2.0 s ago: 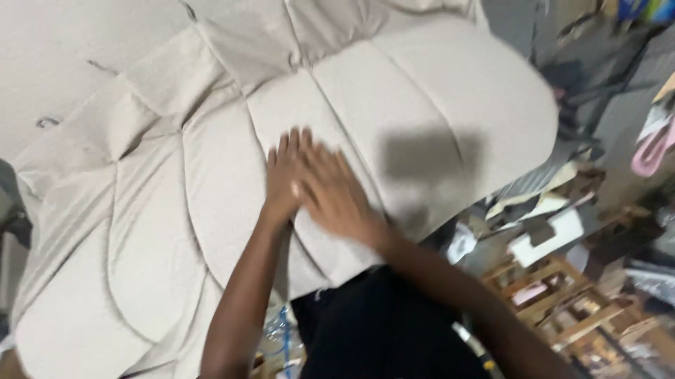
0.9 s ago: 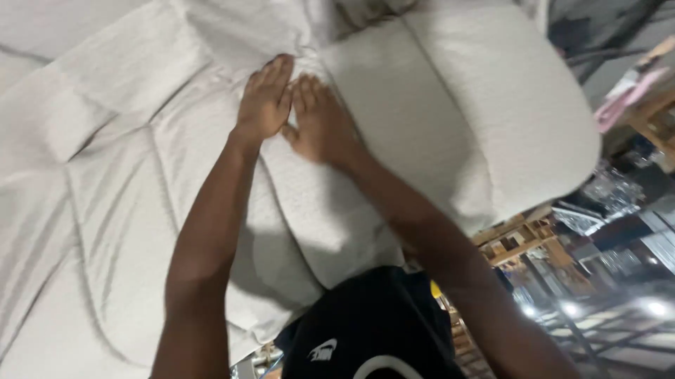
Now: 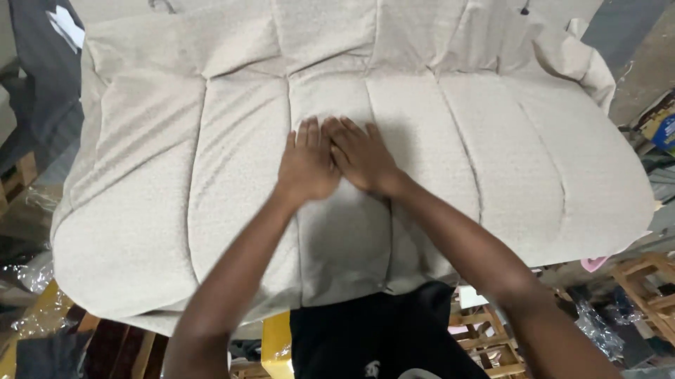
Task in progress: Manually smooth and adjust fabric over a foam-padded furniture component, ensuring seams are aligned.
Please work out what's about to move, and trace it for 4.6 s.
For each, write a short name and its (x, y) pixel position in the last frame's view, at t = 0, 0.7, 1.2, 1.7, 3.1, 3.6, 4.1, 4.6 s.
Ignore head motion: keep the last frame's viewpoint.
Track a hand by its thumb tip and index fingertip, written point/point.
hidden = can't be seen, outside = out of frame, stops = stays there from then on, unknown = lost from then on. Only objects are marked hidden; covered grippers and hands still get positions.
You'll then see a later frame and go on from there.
beige seamed upholstery fabric cover: (369, 142) (357, 143) (349, 143) (348, 123) (347, 120) (337, 132) (359, 126) (340, 141)
left hand: (335, 157)/(323, 120) (295, 111)/(303, 97) (278, 100)/(291, 92) (279, 88)/(289, 95) (263, 257)/(247, 247) (264, 214)/(247, 197) (254, 183)/(248, 151) (274, 153)/(274, 120)
right hand: (333, 150)/(329, 123) (309, 142)/(300, 126) (289, 113)/(281, 115) (285, 84)/(270, 84) (308, 147)/(298, 142) (273, 121)/(269, 123) (260, 208)/(258, 173) (203, 254)/(216, 232)

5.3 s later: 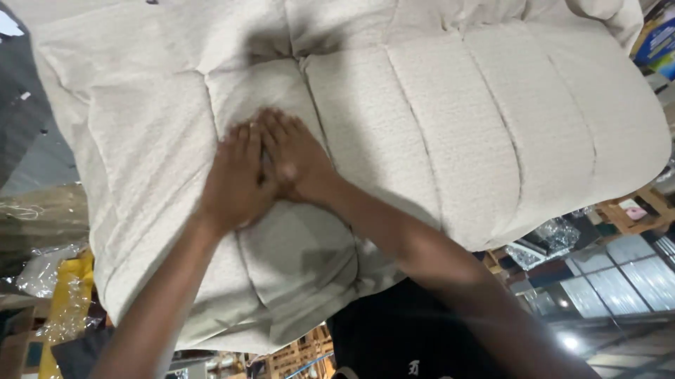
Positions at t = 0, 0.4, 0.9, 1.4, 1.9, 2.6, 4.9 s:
beige seamed upholstery fabric cover: (406, 121) (393, 121) (382, 122) (385, 113) (384, 129) (383, 146) (360, 124)
left hand: (284, 161)/(250, 117) (314, 161)/(281, 87) (318, 160)/(288, 77) (313, 136)/(287, 48) (305, 112)/(294, 81) (293, 87)/(295, 75) (288, 93)/(258, 73)
right hand: (257, 171)/(256, 121) (297, 123)/(293, 95) (306, 96)/(301, 77) (297, 65)/(297, 54) (309, 101)/(304, 101) (305, 136)/(304, 131) (327, 237)/(313, 230)

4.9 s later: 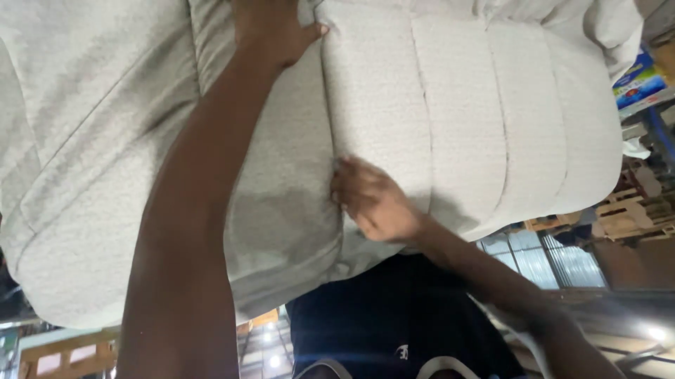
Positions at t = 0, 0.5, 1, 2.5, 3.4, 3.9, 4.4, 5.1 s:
beige seamed upholstery fabric cover: (411, 89) (416, 95) (430, 95) (390, 192) (372, 219) (395, 143) (403, 168) (358, 198)
left hand: (329, 30)/outside (334, 18)/outside (323, 5)/outside (308, 232)/(297, 222) (320, 271)/(310, 244) (315, 232)/(296, 223) (321, 226)/(312, 218) (321, 266)/(306, 253)
right hand: (354, 206)/(338, 196) (354, 253)/(344, 230) (368, 194)/(355, 192) (339, 245)/(325, 235) (333, 249)/(329, 253) (380, 250)/(439, 224) (323, 251)/(363, 229) (340, 239)/(324, 240)

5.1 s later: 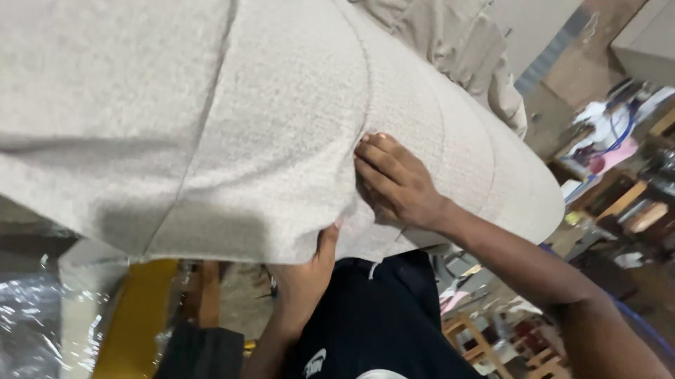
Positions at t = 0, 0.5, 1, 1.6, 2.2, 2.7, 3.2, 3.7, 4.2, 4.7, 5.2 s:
beige seamed upholstery fabric cover: (395, 105) (381, 101) (374, 89) (395, 95) (419, 105) (427, 100) (461, 94) (469, 100) (478, 120) (453, 138) (438, 140)
left hand: (335, 227)/(315, 214) (314, 227)/(302, 216) (322, 213)/(307, 201) (315, 191)/(300, 179) (323, 182)/(312, 169) (316, 187)/(281, 169) (370, 57)/outside (382, 112)/(407, 65) (415, 113)/(442, 73) (408, 150)/(422, 118) (408, 172)/(420, 167)
right hand: (364, 178)/(356, 159) (373, 187)/(346, 163) (374, 193)/(346, 159) (365, 205)/(337, 166) (361, 234)/(335, 185) (416, 126)/(418, 90) (417, 109)/(427, 72) (419, 109)/(441, 73) (392, 154)/(417, 142) (377, 175)/(368, 162) (384, 190)/(370, 189)

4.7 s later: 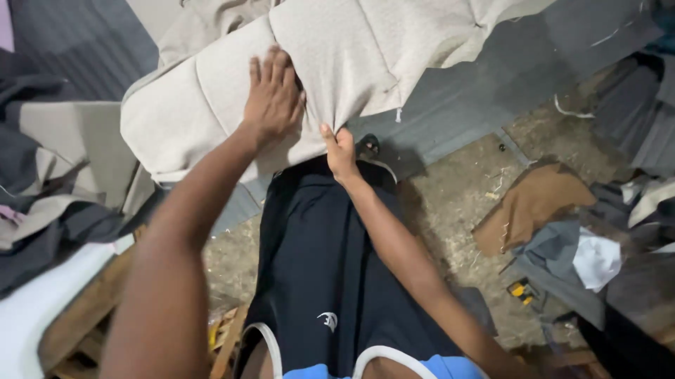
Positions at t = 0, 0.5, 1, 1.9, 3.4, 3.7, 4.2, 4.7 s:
beige seamed upholstery fabric cover: (353, 32) (349, 48) (351, 34) (338, 64) (350, 61) (344, 62) (357, 25) (369, 7)
left hand: (304, 96)/(290, 66) (309, 112)/(319, 97) (308, 101)/(315, 91) (305, 102)/(377, 74) (307, 93)/(333, 22) (296, 66)/(278, 30) (313, 78)/(291, 39) (327, 132)/(311, 132)
right hand: (325, 126)/(320, 122) (328, 134)/(317, 143) (324, 122)/(326, 123) (312, 139)/(317, 133) (315, 132)/(322, 124) (316, 137)/(323, 130) (322, 135)/(324, 120) (329, 140)/(326, 134)

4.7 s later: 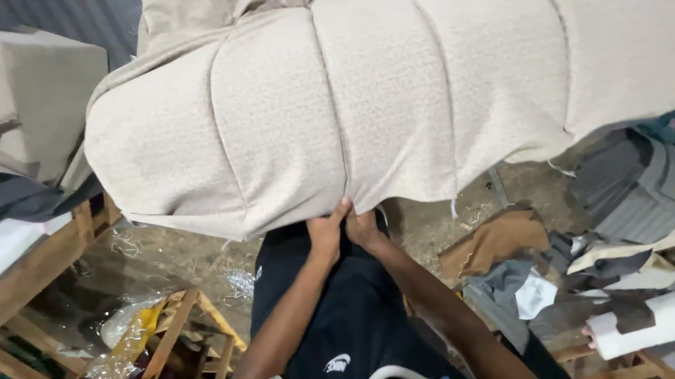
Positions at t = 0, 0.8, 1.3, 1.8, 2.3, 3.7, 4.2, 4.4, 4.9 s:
beige seamed upholstery fabric cover: (422, 68) (432, 53) (422, 48) (404, 48) (325, 49) (300, 56) (370, 77) (350, 63) (357, 37)
left hand: (350, 199)/(326, 187) (344, 189)/(339, 179) (342, 190)/(338, 176) (338, 178)/(337, 165) (302, 164)/(309, 139) (222, 163)/(282, 133) (315, 256)/(330, 237) (275, 267)/(288, 242) (292, 121)/(272, 53)
right hand: (346, 202)/(341, 190) (335, 192)/(331, 186) (342, 199)/(346, 184) (174, 72)/(162, 18) (242, 215)/(243, 170) (137, 189)/(168, 105) (154, 183)/(183, 106) (155, 185)/(174, 105) (193, 252)/(187, 219)

